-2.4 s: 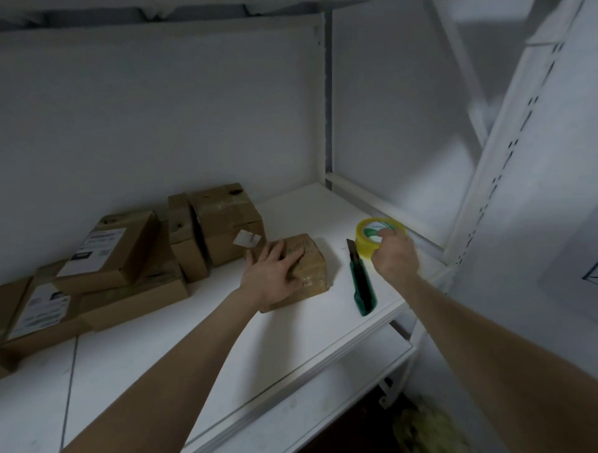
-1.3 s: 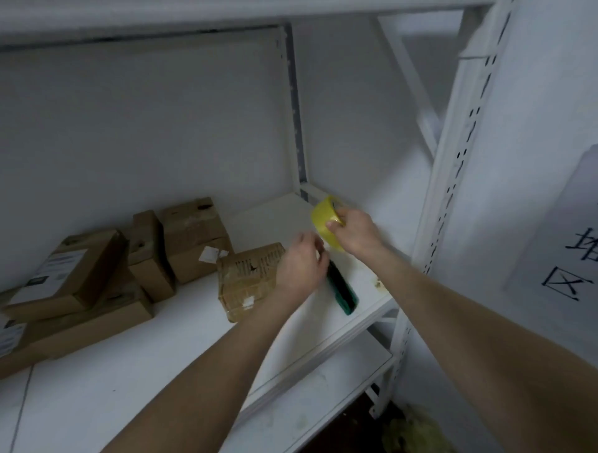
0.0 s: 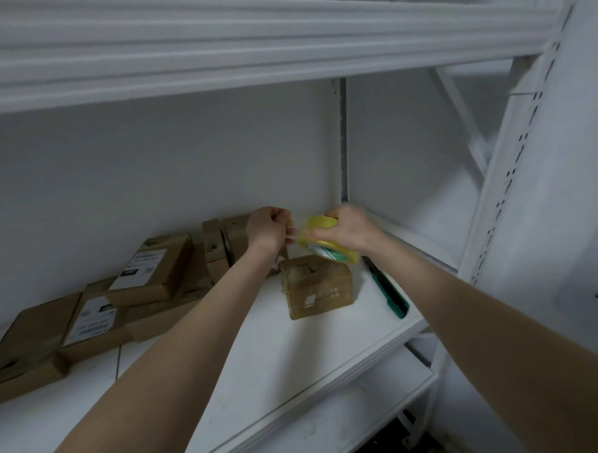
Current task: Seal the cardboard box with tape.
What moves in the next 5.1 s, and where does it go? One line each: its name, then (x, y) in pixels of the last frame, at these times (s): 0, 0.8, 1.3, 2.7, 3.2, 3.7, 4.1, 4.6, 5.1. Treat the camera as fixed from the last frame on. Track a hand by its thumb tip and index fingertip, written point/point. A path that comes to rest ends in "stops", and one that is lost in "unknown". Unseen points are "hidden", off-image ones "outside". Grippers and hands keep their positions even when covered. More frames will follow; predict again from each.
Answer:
yellow tape roll: (329, 241) (340, 246) (371, 251) (372, 256) (380, 308) (371, 312) (367, 305) (367, 299) (366, 269)
left hand: (282, 211)/(287, 217) (281, 221)/(283, 230) (277, 219)/(278, 225) (260, 220)/(257, 221) (300, 233)/(296, 235) (289, 268)/(288, 266) (272, 268)/(272, 270) (302, 232)/(306, 236) (275, 205)/(279, 207)
right hand: (300, 230)/(321, 228) (324, 214)/(330, 223) (338, 220)/(358, 232) (340, 227)/(364, 238) (347, 275)/(355, 285) (341, 276)/(346, 284) (331, 275)/(339, 283) (333, 275)/(339, 277) (346, 234)/(351, 245)

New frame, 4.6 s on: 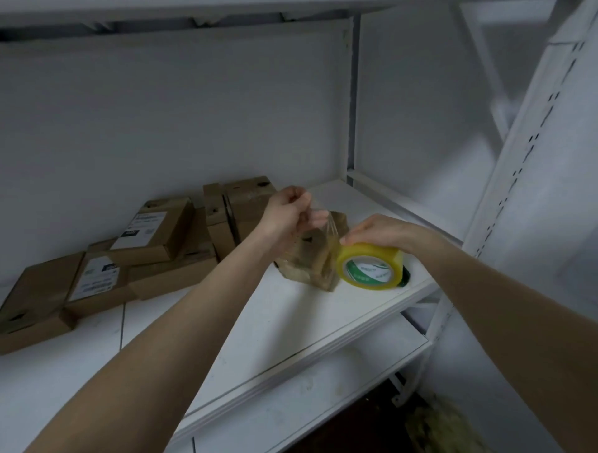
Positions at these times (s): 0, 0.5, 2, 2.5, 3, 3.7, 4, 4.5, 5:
yellow tape roll: (369, 266) (370, 236) (362, 268) (366, 249) (368, 266) (363, 273) (361, 273) (325, 251) (344, 246)
small taped cardboard box: (311, 256) (311, 256) (311, 256) (311, 256) (311, 256) (293, 245) (291, 249) (255, 242) (263, 226)
left hand: (306, 196)/(310, 199) (278, 167)/(282, 169) (286, 221)/(286, 225) (267, 219)/(265, 218) (268, 235)/(266, 236) (291, 237)/(292, 244) (300, 236)/(295, 256) (251, 222)/(261, 242) (247, 212)/(265, 228)
right hand: (336, 241)/(342, 244) (351, 199)/(356, 211) (335, 236)/(339, 244) (329, 223)/(346, 233) (327, 240)/(349, 243) (324, 246)/(350, 249) (320, 246)/(345, 255) (305, 228)/(318, 240) (313, 218)/(337, 232)

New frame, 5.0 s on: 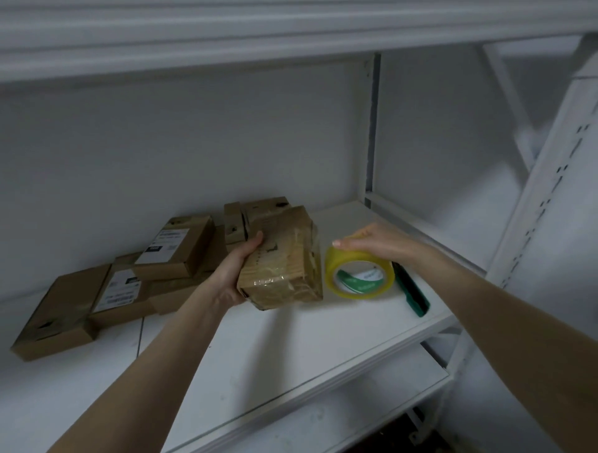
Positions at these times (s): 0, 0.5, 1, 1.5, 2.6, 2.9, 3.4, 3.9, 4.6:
yellow tape roll: (360, 273) (358, 283) (343, 284) (325, 307) (335, 277) (344, 285) (347, 309) (338, 310) (350, 274)
small taped cardboard box: (281, 259) (286, 255) (281, 267) (268, 291) (285, 286) (294, 287) (284, 285) (269, 303) (265, 260)
left hand: (265, 235)/(281, 251) (263, 231)/(290, 248) (267, 259)/(280, 269) (305, 287)/(264, 241) (281, 287)/(275, 271) (287, 284)/(286, 269) (273, 285)/(278, 281) (278, 277)/(281, 298) (251, 248)/(270, 256)
right hand: (329, 243)/(353, 257) (328, 246)/(346, 262) (309, 247)/(329, 263) (292, 280)/(317, 285) (308, 246)/(325, 263) (317, 249)/(327, 266) (307, 285)/(332, 292) (296, 295)/(323, 291) (327, 236)/(339, 257)

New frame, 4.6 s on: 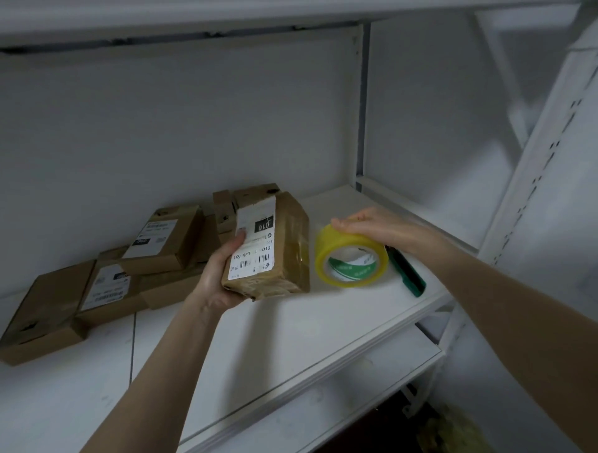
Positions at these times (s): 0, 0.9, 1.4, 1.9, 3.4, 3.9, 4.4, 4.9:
yellow tape roll: (350, 258) (346, 270) (336, 297) (314, 244) (336, 290) (334, 233) (359, 280) (345, 289)
small taped cardboard box: (267, 247) (286, 251) (281, 292) (283, 278) (283, 292) (286, 269) (285, 286) (284, 289)
left hand: (247, 236)/(268, 243) (260, 248)/(296, 258) (318, 280)/(281, 244) (290, 263)/(266, 238) (310, 294)/(286, 254) (280, 255)/(280, 252) (275, 274)/(280, 276) (315, 277)/(290, 244)
right hand: (326, 220)/(338, 241) (315, 228)/(330, 250) (295, 267)/(327, 272) (314, 219)/(318, 232) (310, 264)/(325, 276) (310, 202)/(331, 212) (314, 257)/(341, 260) (305, 260)/(330, 266)

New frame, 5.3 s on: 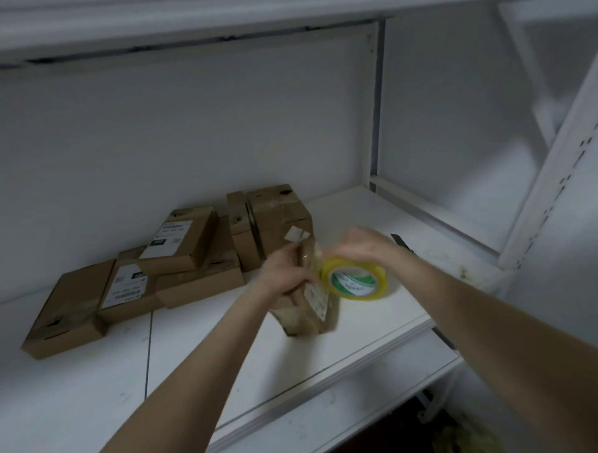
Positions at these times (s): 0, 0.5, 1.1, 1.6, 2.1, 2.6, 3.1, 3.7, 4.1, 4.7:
yellow tape roll: (353, 278) (342, 258) (378, 296) (368, 296) (328, 231) (379, 269) (360, 296) (334, 237) (373, 257) (355, 279)
small taped cardboard box: (303, 293) (307, 293) (301, 293) (300, 298) (307, 285) (297, 293) (299, 293) (313, 282) (302, 284) (294, 290)
left hand: (323, 280)/(301, 243) (298, 281)/(292, 259) (292, 283)/(290, 260) (332, 302)/(314, 257) (301, 265)/(305, 259) (288, 277)/(293, 276) (298, 270)/(292, 263) (307, 266)/(295, 248) (293, 275)/(284, 257) (285, 273)/(281, 252)
right hand: (312, 252)/(340, 257) (313, 227)/(342, 239) (333, 268)/(364, 272) (323, 268)/(351, 267) (311, 200)/(322, 209) (335, 244)/(358, 252) (323, 275)/(349, 276) (328, 210)/(333, 221) (336, 230)/(367, 238) (318, 256)/(345, 252)

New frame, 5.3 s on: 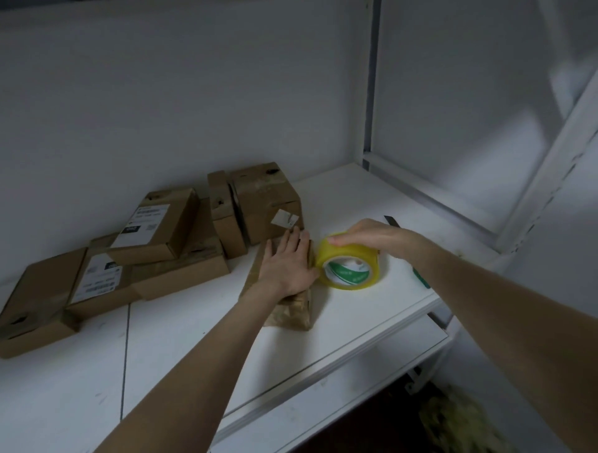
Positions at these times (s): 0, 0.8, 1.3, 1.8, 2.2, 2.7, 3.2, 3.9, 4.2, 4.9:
yellow tape roll: (348, 264) (370, 255) (366, 250) (364, 250) (364, 250) (364, 250) (366, 257) stops
small taped cardboard box: (280, 284) (301, 275) stops
green utility knife: (411, 260) (411, 260) (411, 260) (458, 250) (532, 219) (382, 253) (349, 257) (362, 278) (363, 286) (362, 287)
left hand: (319, 263)/(305, 227) (307, 249)/(290, 222) (318, 250)/(295, 220) (344, 228)/(341, 207) (349, 216)/(345, 203) (311, 228)/(310, 231) (316, 246)/(315, 251) (316, 261)/(312, 266) (319, 270)/(315, 279) (320, 272)/(319, 280)
right hand: (325, 242)/(340, 250) (334, 233)/(355, 236) (353, 205)/(360, 219) (410, 260)/(421, 248) (412, 213)/(411, 221) (341, 218)/(352, 210) (328, 243)/(342, 242) (330, 238)/(338, 233) stops

